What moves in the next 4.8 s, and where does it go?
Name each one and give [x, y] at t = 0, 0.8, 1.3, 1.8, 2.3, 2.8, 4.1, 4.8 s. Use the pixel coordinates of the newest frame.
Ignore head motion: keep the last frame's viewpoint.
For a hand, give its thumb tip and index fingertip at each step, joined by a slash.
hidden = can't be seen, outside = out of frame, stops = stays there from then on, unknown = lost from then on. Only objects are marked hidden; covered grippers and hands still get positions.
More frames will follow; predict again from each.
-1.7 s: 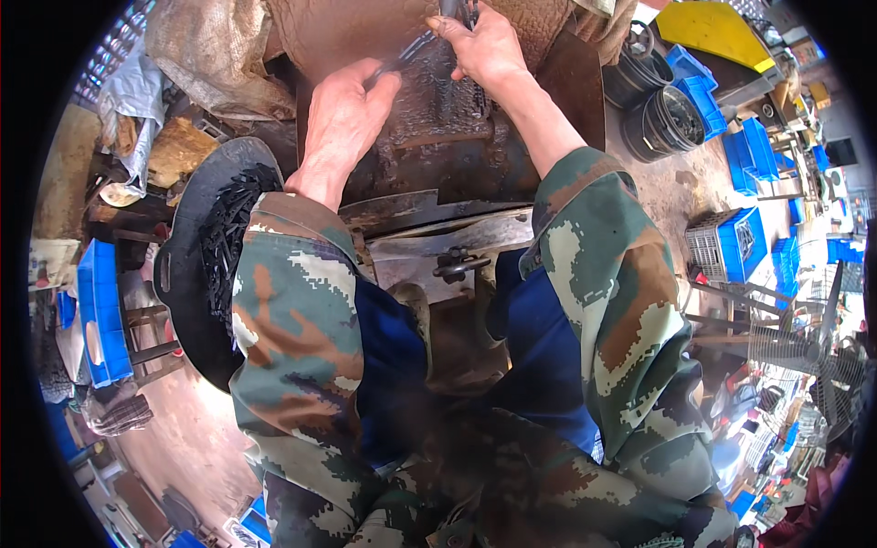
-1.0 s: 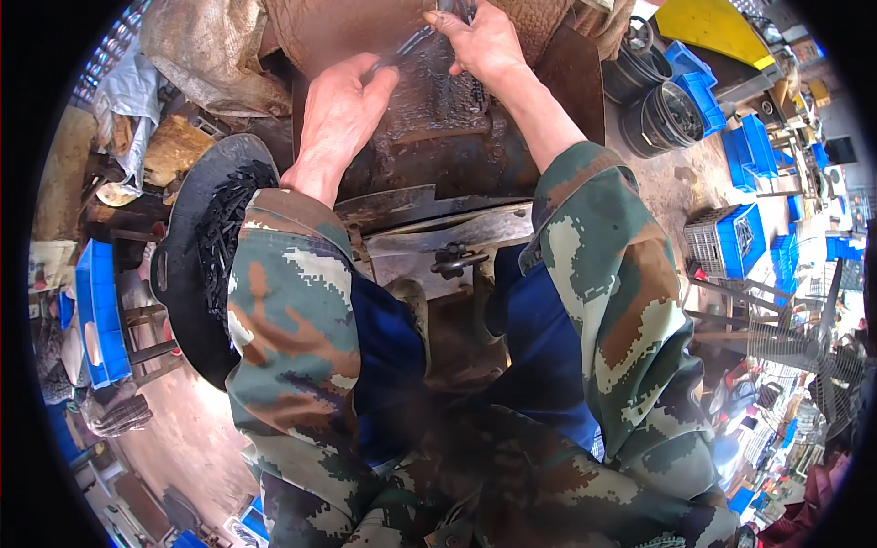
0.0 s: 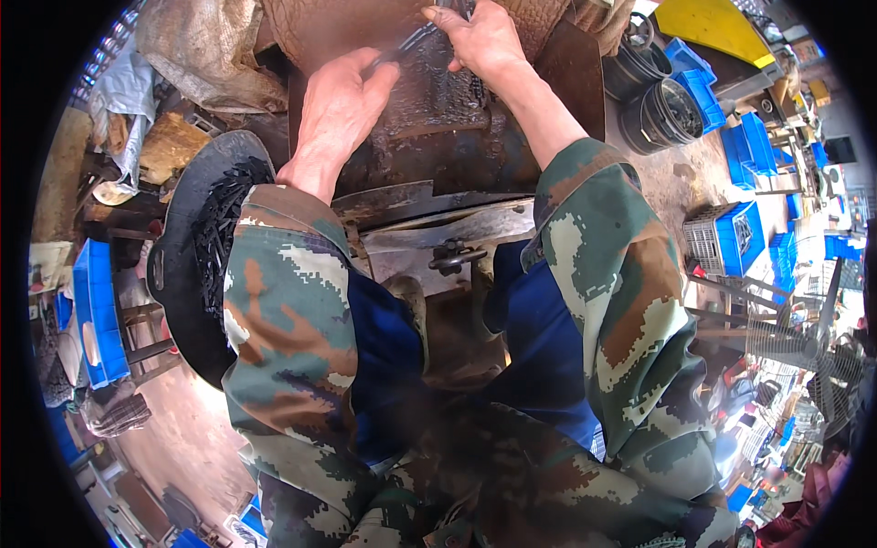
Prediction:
small bunch of dark metal strips: [400, 47] [401, 44] [380, 26] [394, 16] [408, 76] [395, 83] [403, 94] [413, 108]
bundle of black metal strips with toothed tips: [467, 10] [466, 7] [458, 10] [479, 66] [478, 211] [543, 123] stops
metal lever handle: [448, 5] [447, 2] outside [495, 56] [482, 260] stops
bent flat metal strip: hidden hidden hidden hidden hidden hidden [484, 106] [496, 93]
left hand: [393, 71]/[379, 63] [393, 65]/[383, 64] [376, 48]/[371, 50] [397, 36]/[389, 39] [397, 93]/[389, 92] [384, 98]/[379, 100] [391, 105]/[393, 119] [395, 119]/[401, 118]
right hand: [432, 11]/outside [433, 12]/outside [420, 16]/[444, 20] [455, 94]/[468, 77] [494, 216]/[475, 193] [505, 85]/[504, 87] [521, 75]/[510, 78] [545, 61]/[522, 64]

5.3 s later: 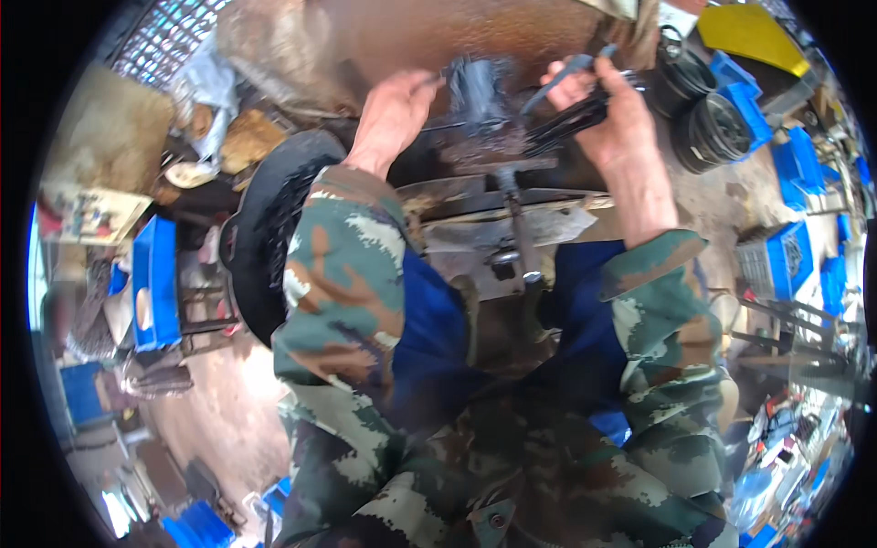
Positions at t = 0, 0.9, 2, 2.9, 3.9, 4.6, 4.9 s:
small bunch of dark metal strips: [441, 78] [441, 126] stops
bundle of black metal strips with toothed tips: [578, 116] [602, 135] [612, 131] [581, 152] [570, 153] [559, 157] [560, 149]
left hand: [426, 86]/[433, 78] [159, 219]/[119, 226] [126, 219]/[130, 214] [94, 228]/[91, 217] [86, 234]/[89, 226] [92, 231]/[99, 221] [120, 230]/[129, 204]
right hand: [603, 57]/[580, 67] [620, 71]/[610, 74] [607, 92]/[601, 93] [585, 103]/[577, 97] [574, 105]/[564, 99] [561, 105]/[557, 108] [570, 92]/[561, 91]

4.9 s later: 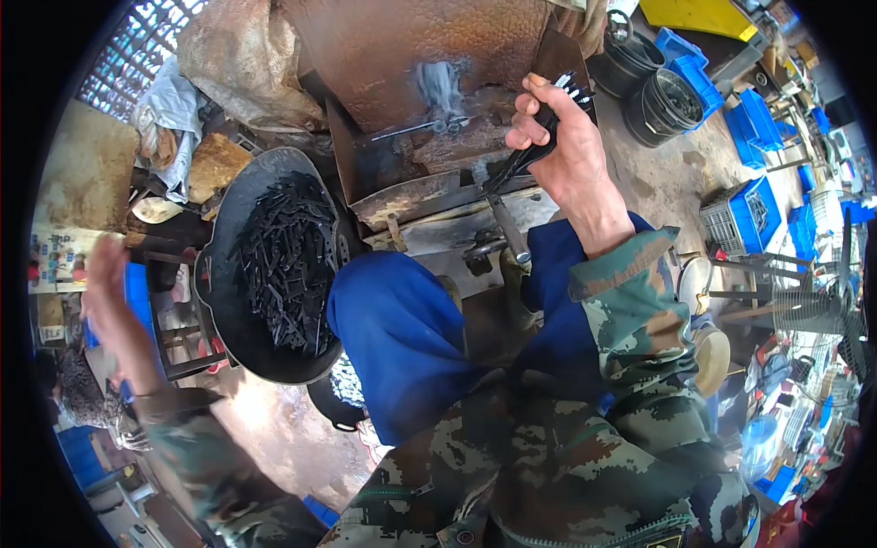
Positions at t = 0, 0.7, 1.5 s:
bundle of black metal strips with toothed tips: [534, 137] [557, 163] [585, 308]
left hand: [95, 267]/[102, 239] [451, 141]/[509, 127] [637, 331]/[628, 235]
right hand: [539, 83]/[530, 83] [556, 128]/[553, 105] [542, 343]/[546, 272]

